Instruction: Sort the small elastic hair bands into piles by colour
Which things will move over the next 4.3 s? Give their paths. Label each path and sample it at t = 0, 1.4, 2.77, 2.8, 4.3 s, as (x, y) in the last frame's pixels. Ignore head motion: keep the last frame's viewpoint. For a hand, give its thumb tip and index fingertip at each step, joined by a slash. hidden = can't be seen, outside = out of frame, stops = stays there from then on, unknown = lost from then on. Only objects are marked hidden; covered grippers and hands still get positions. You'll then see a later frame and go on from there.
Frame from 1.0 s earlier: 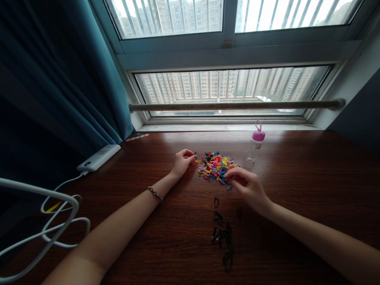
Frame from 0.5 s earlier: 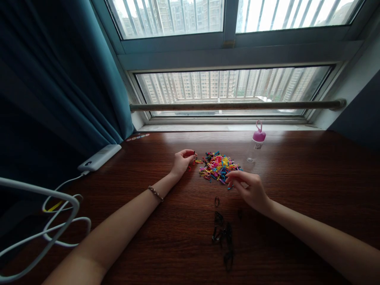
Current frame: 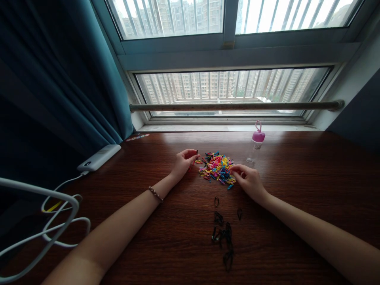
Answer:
black hair band: (197, 152) (236, 232) stops
black hair band: hidden hidden (195, 159) (195, 159) (228, 212)
left hand: (200, 156)/(198, 153) (230, 218)/(231, 215) (196, 160)/(196, 156) (196, 159)/(196, 156) (216, 181)/(222, 180)

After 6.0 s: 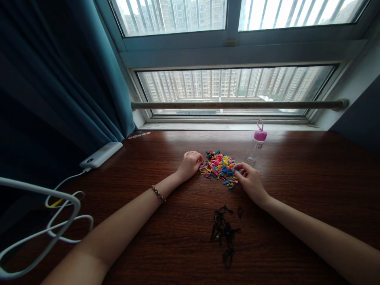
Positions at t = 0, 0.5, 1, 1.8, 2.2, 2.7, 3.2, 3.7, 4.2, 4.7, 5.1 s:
black hair band: hidden (199, 158) (198, 155) (196, 151) (195, 153) (219, 188) hidden hidden hidden hidden hidden
left hand: (202, 162)/(203, 163) (200, 160)/(203, 157) (199, 155)/(199, 153) (195, 151)/(196, 150) (194, 150)/(194, 151) (219, 186)/(215, 189) (212, 167)/(217, 163) (200, 155)/(202, 154) (197, 154)/(198, 153) (202, 162)/(204, 163) (201, 157)/(202, 156)
right hand: (236, 171)/(234, 170) (238, 170)/(236, 167) (239, 169)/(233, 168) (240, 166)/(235, 165) (229, 206)/(222, 211) (235, 170)/(231, 180) (234, 168)/(229, 171) stops

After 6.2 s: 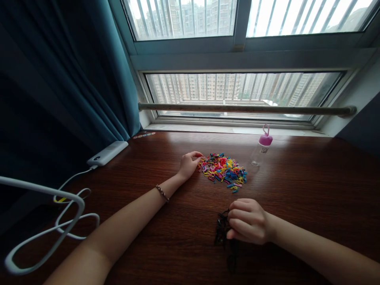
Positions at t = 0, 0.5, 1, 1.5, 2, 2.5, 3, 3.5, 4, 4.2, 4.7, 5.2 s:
black hair band: hidden hidden (205, 160) (205, 160) (206, 158) (208, 159) (210, 156) (232, 214) (233, 214) (233, 214) (233, 214) hidden
black hair band: hidden hidden hidden hidden hidden hidden hidden (212, 157) (211, 156) (212, 156) (217, 154) (226, 208)
left hand: (202, 157)/(203, 156) (204, 163)/(206, 161) (202, 160)/(205, 159) (204, 160)/(205, 162) (205, 159)/(204, 157) (206, 160)/(207, 159) (203, 159)/(211, 156) (227, 207)/(232, 208) (211, 167)/(212, 167) (207, 162)/(206, 163) (210, 166)/(210, 166) (207, 161)/(208, 162)
right hand: (227, 236)/(235, 231) (233, 225)/(233, 220) (231, 223)/(231, 219) (230, 222)/(232, 219) (230, 220)/(232, 218) (229, 218)/(232, 218) (228, 213)/(231, 215) (217, 158)/(215, 158) (213, 158)/(213, 158) (215, 156)/(215, 156) (217, 153)/(217, 154) (233, 198)/(224, 197)

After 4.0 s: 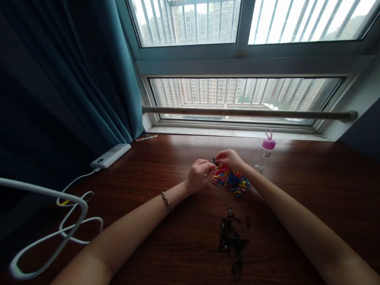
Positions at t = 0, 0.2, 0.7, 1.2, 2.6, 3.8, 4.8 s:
black hair band: (214, 160) (215, 159) (221, 158) (232, 213) hidden hidden hidden
black hair band: hidden hidden hidden (210, 166) (213, 197) stops
black hair band: hidden hidden hidden hidden hidden (215, 163) (237, 201)
left hand: (215, 171)/(216, 170) (211, 166)/(209, 166) (213, 170)/(213, 169) (210, 164)/(212, 165) (212, 166)/(215, 165) (209, 168)/(216, 166) (210, 164)/(209, 162)
right hand: (216, 161)/(216, 161) (218, 160)/(218, 159) (221, 157)/(221, 158) (239, 203)/(229, 202) (224, 159)/(221, 160) (223, 165)/(214, 168) (243, 200)/(236, 198)

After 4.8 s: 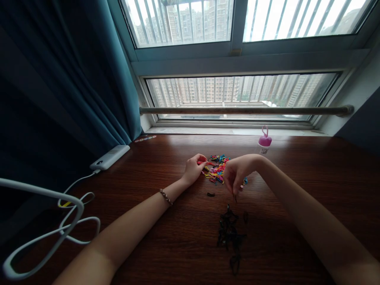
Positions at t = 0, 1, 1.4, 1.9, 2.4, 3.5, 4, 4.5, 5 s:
black hair band: (235, 198) (246, 262) stops
left hand: (208, 162)/(207, 161) (212, 168)/(214, 170) (212, 166)/(215, 167) (212, 167)/(216, 164) (208, 163)/(211, 162) (230, 208)/(239, 208) (206, 169)/(206, 169) (206, 165)/(205, 166) (205, 168)/(204, 168)
right hand: (238, 196)/(233, 194) (223, 157)/(216, 156) (223, 157)/(217, 155) (222, 160)/(216, 161) (222, 163)/(215, 166) (230, 165)/(232, 168) (224, 157)/(219, 158) (221, 159)/(217, 160) (219, 158)/(216, 160)

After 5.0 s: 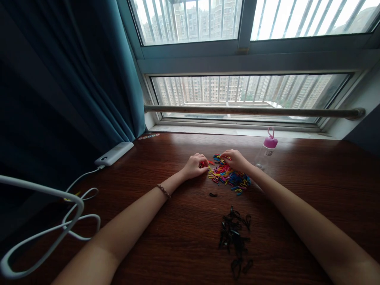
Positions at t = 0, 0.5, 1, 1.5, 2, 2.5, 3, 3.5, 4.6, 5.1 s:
black hair band: (217, 157) (216, 157) (232, 205) (224, 210) stops
black hair band: hidden hidden hidden hidden hidden hidden hidden hidden (205, 161) (202, 154)
left hand: (208, 168)/(207, 168) (206, 168)/(206, 169) (206, 173)/(207, 173) (210, 164)/(208, 166) (217, 169)/(216, 172) (202, 157)/(203, 159) (197, 159)/(199, 160) (202, 157)/(203, 158) (204, 163)/(204, 163) (202, 155)/(201, 157)
right hand: (222, 159)/(219, 160) (220, 159)/(216, 160) (239, 202)/(229, 202) (227, 164)/(228, 165) (220, 162)/(214, 160) (224, 154)/(223, 156) (219, 158)/(216, 158) (222, 158)/(224, 165) (228, 184)/(220, 185) (225, 155)/(221, 154)

